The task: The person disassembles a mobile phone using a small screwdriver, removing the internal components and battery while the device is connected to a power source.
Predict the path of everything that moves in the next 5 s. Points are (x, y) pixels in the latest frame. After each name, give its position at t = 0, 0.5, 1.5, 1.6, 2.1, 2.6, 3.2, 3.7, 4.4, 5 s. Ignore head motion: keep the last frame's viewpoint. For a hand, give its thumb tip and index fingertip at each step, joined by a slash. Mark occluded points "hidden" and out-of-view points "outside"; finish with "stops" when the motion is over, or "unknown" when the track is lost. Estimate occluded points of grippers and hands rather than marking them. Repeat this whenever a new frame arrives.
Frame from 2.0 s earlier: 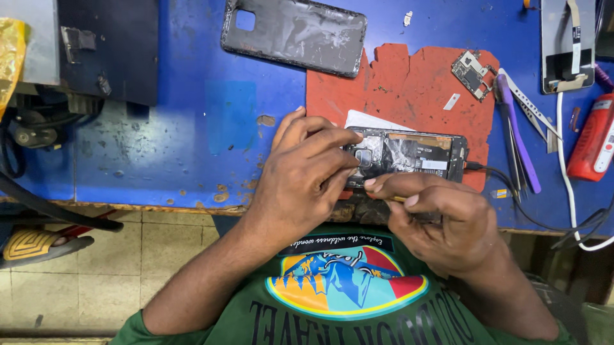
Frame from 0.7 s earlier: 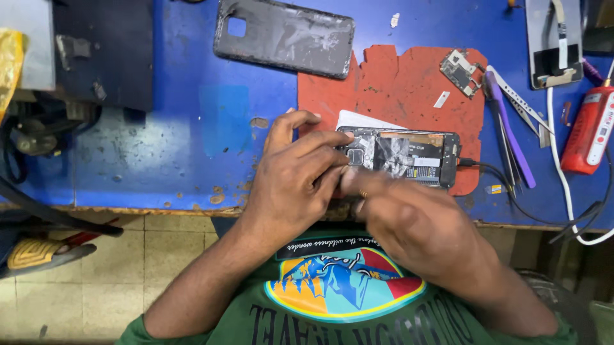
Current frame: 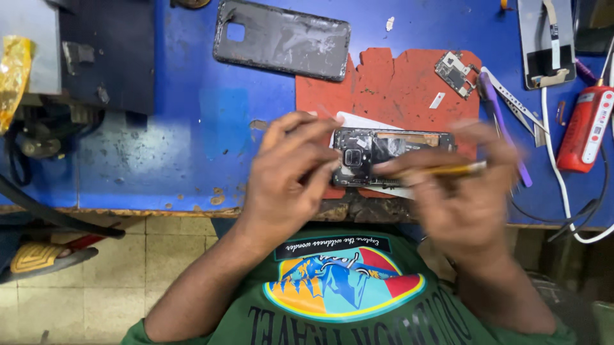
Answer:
opened black smartphone: (393, 157) (387, 157) (347, 144) (348, 144) (348, 144) (367, 157) stops
small gold screwdriver: (443, 171) (431, 165) (464, 185) (463, 186) (441, 183) (468, 176) (432, 175) (435, 170) (446, 171) (462, 170)
left hand: (332, 163)/(333, 157) (317, 144)/(318, 135) (384, 177)/(381, 169) (383, 179)/(382, 170) (381, 177)/(379, 170) (373, 98)/(387, 57) (347, 63)/(356, 57) (363, 84)/(364, 82) (367, 87)/(363, 87) (366, 89)/(367, 91)
right hand: (408, 174)/(444, 141) (407, 190)/(430, 131) (444, 187)/(504, 175) (442, 188)/(501, 176) (424, 188)/(472, 175) (445, 173)/(491, 162) (426, 185)/(456, 173) (425, 183)/(455, 166) (432, 182)/(464, 166) (444, 171)/(481, 152)

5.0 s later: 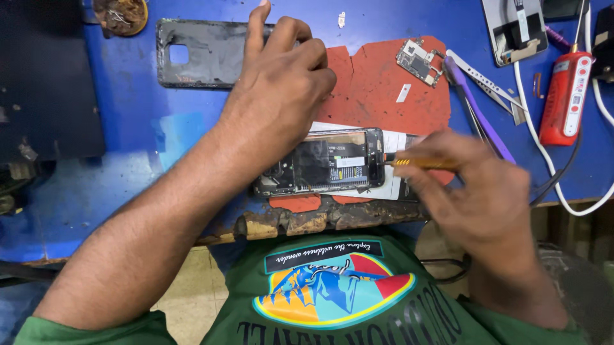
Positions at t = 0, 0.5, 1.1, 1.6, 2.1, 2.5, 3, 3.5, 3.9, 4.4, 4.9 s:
small gold screwdriver: (422, 163) (471, 138) (484, 136) (468, 145) (460, 145) (460, 146) (448, 148) (459, 129) (426, 144) (418, 145) (393, 141)
left hand: (317, 91)/(319, 92) (342, 83)/(341, 72) (379, 130)/(368, 115) (375, 130)/(362, 116) (368, 125)/(359, 117) (365, 124)/(359, 116) (365, 123)/(358, 115) (389, 147)/(373, 111) (342, 55)/(325, 55) (326, 60)/(320, 55) (323, 95)/(323, 93)
right hand: (406, 165)/(437, 143) (448, 134)/(507, 128) (452, 136)/(510, 132) (443, 145)/(509, 144) (434, 144)/(500, 140) (436, 145)/(499, 140) (425, 144)/(495, 144) (433, 134)/(500, 117) (404, 144)/(440, 127) (391, 147)/(429, 126) (385, 149)/(405, 126)

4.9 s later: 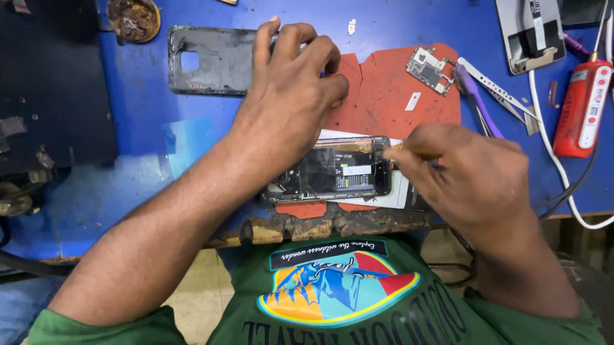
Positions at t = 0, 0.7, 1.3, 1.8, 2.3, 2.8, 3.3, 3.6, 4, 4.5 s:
small gold screwdriver: (399, 149) (401, 145) (456, 149) (450, 151) (449, 163) (437, 165) (417, 166) (414, 166) (428, 161) (440, 158)
left hand: (329, 100)/(330, 98) (351, 114)/(350, 99) (370, 136)/(378, 90) (370, 135)/(377, 92) (377, 119)/(380, 64) (345, 82)/(349, 55) (336, 76)/(338, 65) (327, 93)/(336, 83) (332, 98)/(333, 95) (335, 98)/(334, 92)
right hand: (391, 156)/(412, 134) (393, 157)/(412, 139) (433, 151)/(497, 144) (418, 149)/(481, 143) (425, 165)/(462, 147) (415, 163)/(451, 151) (414, 168)/(451, 156) (410, 170)/(445, 160) (408, 166)/(440, 152) (416, 158)/(458, 139)

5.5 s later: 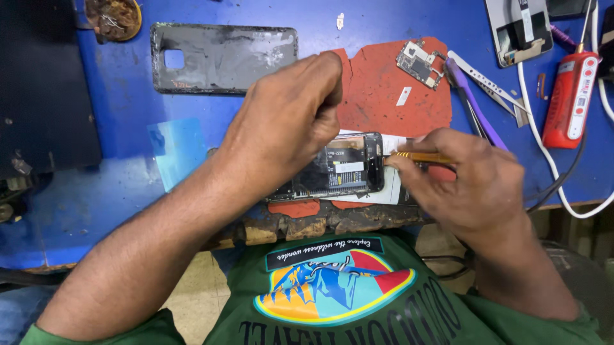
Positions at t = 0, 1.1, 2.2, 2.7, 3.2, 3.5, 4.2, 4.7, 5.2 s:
small gold screwdriver: (422, 157) (400, 157) (459, 127) (458, 123) (443, 172) (417, 205) (398, 198) stops
left hand: (330, 106)/(323, 93) (309, 47)/(290, 34) (356, 125)/(373, 63) (359, 121)/(369, 64) (362, 190)/(393, 95) (329, 166)/(363, 112) (339, 131)/(345, 94) (328, 101)/(326, 103) (337, 84)/(324, 79)
right hand: (394, 167)/(423, 150) (396, 163)/(426, 150) (428, 125)/(489, 117) (424, 118)/(481, 111) (423, 169)/(478, 157) (404, 202)/(438, 203) (385, 205)/(421, 193) (385, 202)/(418, 191) (383, 201)/(411, 195)

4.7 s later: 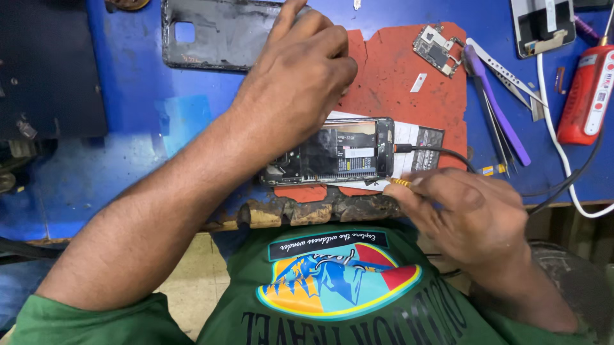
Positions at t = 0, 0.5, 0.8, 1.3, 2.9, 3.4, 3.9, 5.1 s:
small gold screwdriver: (405, 183) (408, 185) (406, 198) (408, 182) (420, 140) (357, 147) (348, 149) (410, 126)
left hand: (339, 84)/(336, 86) (351, 65)/(338, 58) (351, 54)/(341, 47) (356, 68)/(353, 54) outside unknown
right hand: (394, 191)/(434, 180) (392, 190)/(425, 184) (396, 203)/(420, 191) (407, 184)/(439, 170) (395, 141)/(454, 127) (341, 150)/(363, 137) (333, 151)/(353, 139) (380, 133)/(429, 116)

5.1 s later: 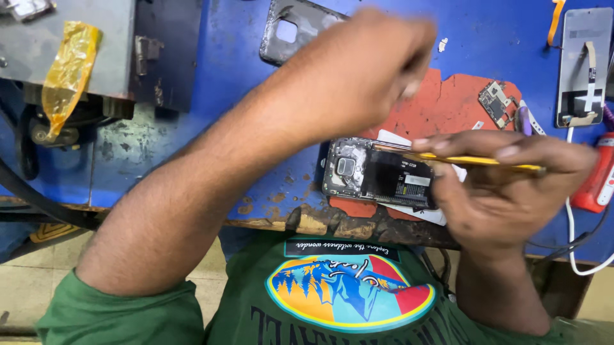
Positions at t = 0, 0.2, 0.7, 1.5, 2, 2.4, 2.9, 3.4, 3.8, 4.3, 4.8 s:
opened black smartphone: (386, 173) (386, 173) (381, 171) (418, 164) (431, 163) stops
small gold screwdriver: (475, 161) (488, 180) (477, 182) (529, 176) (526, 177) (530, 178) (516, 174) (521, 165) (470, 176) (449, 167) (448, 167)
left hand: (408, 85)/(407, 70) (347, 130)/(364, 115) (361, 130)/(371, 115) (398, 120)/(398, 108) (436, 160)/(431, 138) (435, 159)/(430, 139) (433, 158)/(432, 139) (422, 155)/(420, 134) (428, 75)/(416, 62) (432, 54)/(406, 45) (433, 56)/(410, 44)
right hand: (439, 161)/(498, 156) (458, 180)/(518, 173) (451, 186)/(501, 177) (505, 177)/(562, 170) (497, 174)/(562, 185) (496, 175)/(563, 185) (481, 165)/(558, 169) (491, 162)/(562, 164) (435, 170)/(487, 163) (418, 163)/(465, 154) (417, 162)/(462, 154)

